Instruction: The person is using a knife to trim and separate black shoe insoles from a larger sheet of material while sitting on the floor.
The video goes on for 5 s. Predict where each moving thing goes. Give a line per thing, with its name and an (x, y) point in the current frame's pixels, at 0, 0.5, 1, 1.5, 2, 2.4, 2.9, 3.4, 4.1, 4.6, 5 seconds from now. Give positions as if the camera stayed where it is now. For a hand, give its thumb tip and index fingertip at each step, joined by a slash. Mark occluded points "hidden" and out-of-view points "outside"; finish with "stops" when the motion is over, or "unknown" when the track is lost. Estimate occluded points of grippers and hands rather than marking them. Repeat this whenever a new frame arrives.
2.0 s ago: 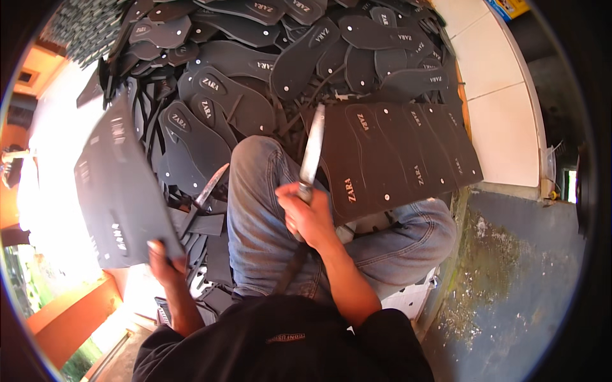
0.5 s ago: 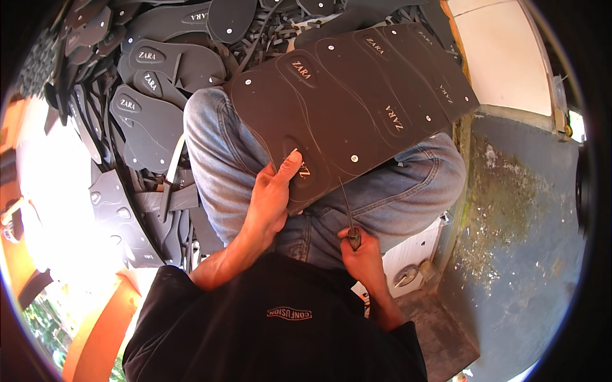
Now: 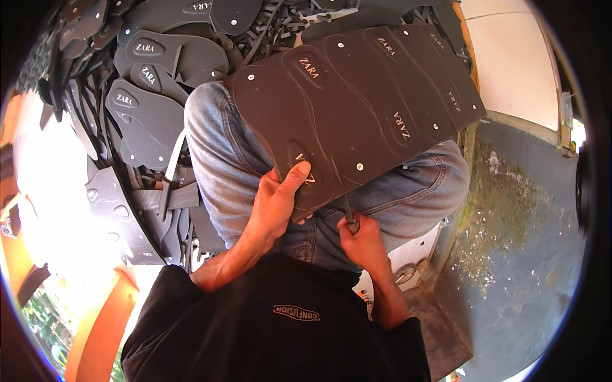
long knife with dark handle: (348, 210) (339, 199) hidden hidden hidden hidden (261, 54) (265, 72) (348, 207) (345, 162) (462, 130)
large black sheet of ZARA insoles: (359, 107) (355, 106) (354, 106) (356, 106) (352, 108) (352, 106) (375, 94) (385, 72) stops
black ZARA insole: hidden hidden hidden hidden hidden hidden (269, 139) (217, 156) (289, 221) (306, 230) (320, 168)
left hand: (305, 162)/(311, 170) (303, 159)/(310, 174) (304, 159)/(310, 177) (304, 158)/(308, 177) (303, 161)/(311, 176) (301, 160)/(310, 181) (286, 167)/(297, 183) (236, 213)/(247, 209) (284, 147)/(292, 158) (322, 171)/(322, 175) (298, 129)/(317, 130)
right hand: (342, 222)/(346, 228) (330, 200)/(333, 204) (307, 183)/(312, 165) (301, 165)/(307, 152) (306, 144)/(313, 131) (311, 129)/(319, 116) (302, 89)/(311, 78) (234, 109)/(236, 127) (336, 207)/(355, 221) (336, 160)/(344, 164) (411, 128)/(404, 135)

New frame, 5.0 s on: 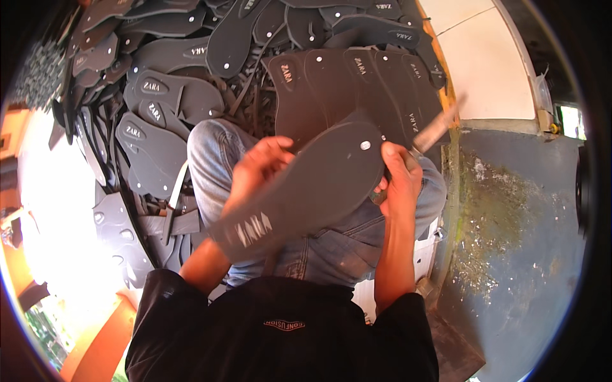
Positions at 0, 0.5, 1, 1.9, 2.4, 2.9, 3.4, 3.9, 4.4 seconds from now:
long knife with dark handle: (427, 139) (384, 217) (355, 220) (327, 219) (325, 177) (409, 164) (378, 222) (356, 219) (360, 188)
black ZARA insole: (301, 189) (308, 170) (291, 184) (271, 242) (281, 244) (285, 140) (308, 170) (288, 182) (171, 24)
left hand: (280, 157)/(298, 157) (331, 189)/(334, 180) (313, 218)/(316, 208) (274, 173)/(280, 181) (302, 186)/(309, 188) (332, 178)/(338, 168) (345, 195)/(350, 186) (326, 214)/(331, 213) (218, 59)/(222, 61)
right hand: (379, 146)/(374, 154) (369, 220)/(375, 235) (349, 225)/(357, 233) (315, 223)/(330, 233) (320, 186)/(324, 189) (357, 170)/(362, 182) (368, 228)/(373, 242) (353, 229)/(357, 234) (348, 211)/(356, 219)

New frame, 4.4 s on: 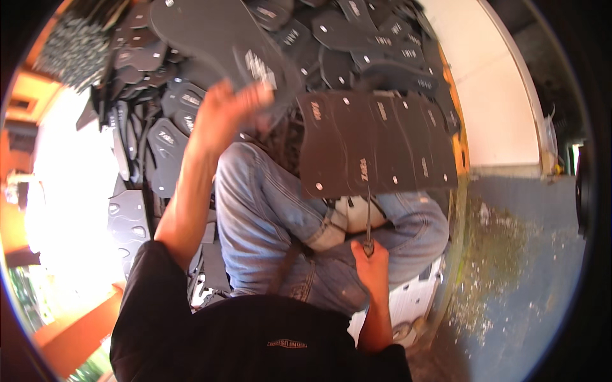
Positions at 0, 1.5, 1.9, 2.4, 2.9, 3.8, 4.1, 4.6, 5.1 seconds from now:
long knife with dark handle: (369, 224) (352, 287) (346, 284) (343, 278) (340, 271) hidden hidden hidden hidden
large black sheet of ZARA insoles: (378, 143) (356, 199) (354, 198) (350, 196) (349, 196) (342, 197) (339, 196) stops
left hand: (263, 91)/(263, 91) (313, 229)/(316, 226) (310, 233)/(314, 230) (310, 236)/(312, 232) (309, 235)/(311, 230) (306, 237)/(310, 235) stops
right hand: (356, 244)/(361, 253) (344, 303)/(343, 299) (341, 300)/(340, 296) (338, 286)/(337, 286) (335, 271)/(337, 270) (328, 253)/(331, 238) (328, 248)/(330, 230) (337, 235)/(339, 216) (322, 218)/(324, 206)

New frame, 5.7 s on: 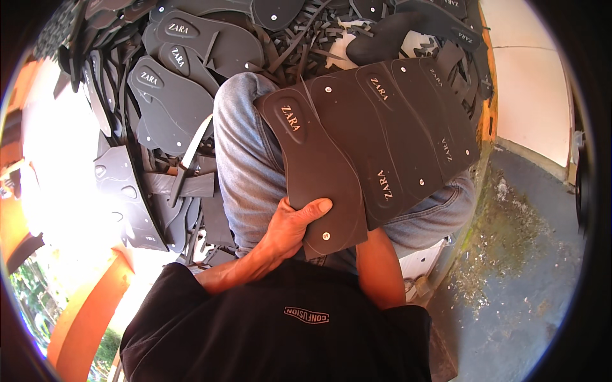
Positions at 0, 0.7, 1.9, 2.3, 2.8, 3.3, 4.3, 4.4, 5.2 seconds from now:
long knife with dark handle: hidden (322, 53) (353, 216) (359, 192) (480, 147) (406, 226) (391, 179) (385, 185) (360, 193)
large black sheet of ZARA insoles: (387, 141) (408, 120) stops
black ZARA insole: (314, 172) (265, 188) (294, 232) (308, 236) (340, 164) (359, 159) (322, 181) (321, 182) (317, 232)
left hand: (327, 198)/(332, 194) (254, 229)/(262, 204) (299, 151)/(298, 157) (333, 169)/(322, 172) (329, 133)/(347, 129) (384, 185)/(386, 174) (317, 178)/(322, 169) (306, 161)/(312, 155) (342, 171)/(334, 171)
right hand: (337, 152)/(335, 143) (311, 72)/(277, 89) (344, 220)/(359, 235) (349, 193)/(359, 198) (428, 143)/(421, 149) (395, 226)/(395, 240) (359, 210)/(356, 215) (353, 217)/(352, 222) (352, 193)/(360, 201)

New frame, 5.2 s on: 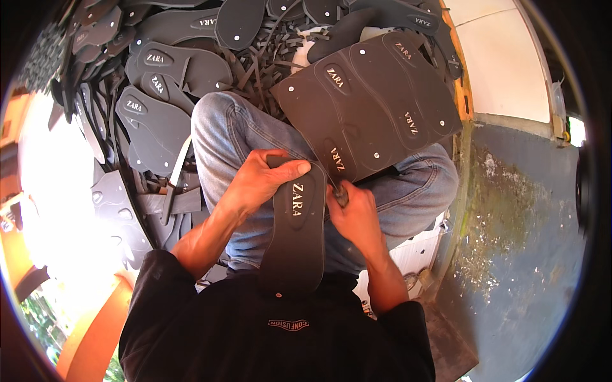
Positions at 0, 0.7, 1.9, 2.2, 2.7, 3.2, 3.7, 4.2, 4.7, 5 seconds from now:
long knife with dark handle: (336, 187) (424, 158) (370, 170) (358, 165) (391, 175) (425, 204) (363, 228) (358, 232) (354, 229) (352, 231)
large black sheet of ZARA insoles: (369, 107) (369, 107) (369, 107) (369, 107) (377, 102) (373, 76) (357, 127) (361, 134) (355, 132) (353, 128)
black ZARA insole: (295, 227) (302, 113) (275, 101) hidden hidden hidden hidden hidden hidden hidden
left hand: (309, 165)/(305, 168) (340, 167)/(345, 153) (306, 149)/(304, 134) outside (337, 152)/(335, 154) (301, 135)/(319, 133) (315, 161)/(319, 161) (314, 168)/(320, 165) (313, 171)/(315, 171) (313, 172)/(315, 178)
right hand: (327, 188)/(338, 195) (377, 166)/(371, 176) (356, 187)/(361, 194) (350, 184)/(359, 192) (369, 188)/(372, 202) (399, 199)/(391, 211) (349, 243)/(356, 253) (349, 248)/(356, 258) (348, 243)/(354, 253) (345, 234)/(350, 242)

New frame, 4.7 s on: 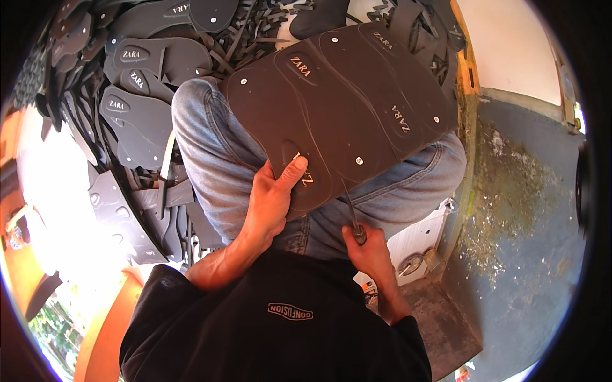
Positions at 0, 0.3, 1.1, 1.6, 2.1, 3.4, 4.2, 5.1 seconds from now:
long knife with dark handle: (353, 214) (350, 216) (338, 200) hidden hidden hidden hidden (305, 90)
large black sheet of ZARA insoles: (338, 113) (336, 106) (333, 103) (332, 102) (332, 102) (313, 94) (329, 82) (365, 92)
black ZARA insole: hidden hidden hidden hidden hidden hidden (246, 129) (238, 156)
left hand: (301, 157)/(305, 156) (302, 158)/(306, 163) (304, 158)/(307, 170) (306, 153)/(310, 170) (307, 149)/(313, 167) (294, 152)/(304, 177) (266, 152)/(279, 169) (251, 213)/(261, 212)
right hand: (346, 229)/(354, 239) (343, 220)/(349, 228) (327, 198)/(331, 195) (307, 178)/(313, 161) (302, 166)/(306, 147) (314, 119)/(315, 112) (297, 87)/(299, 84) (274, 117)/(264, 131)

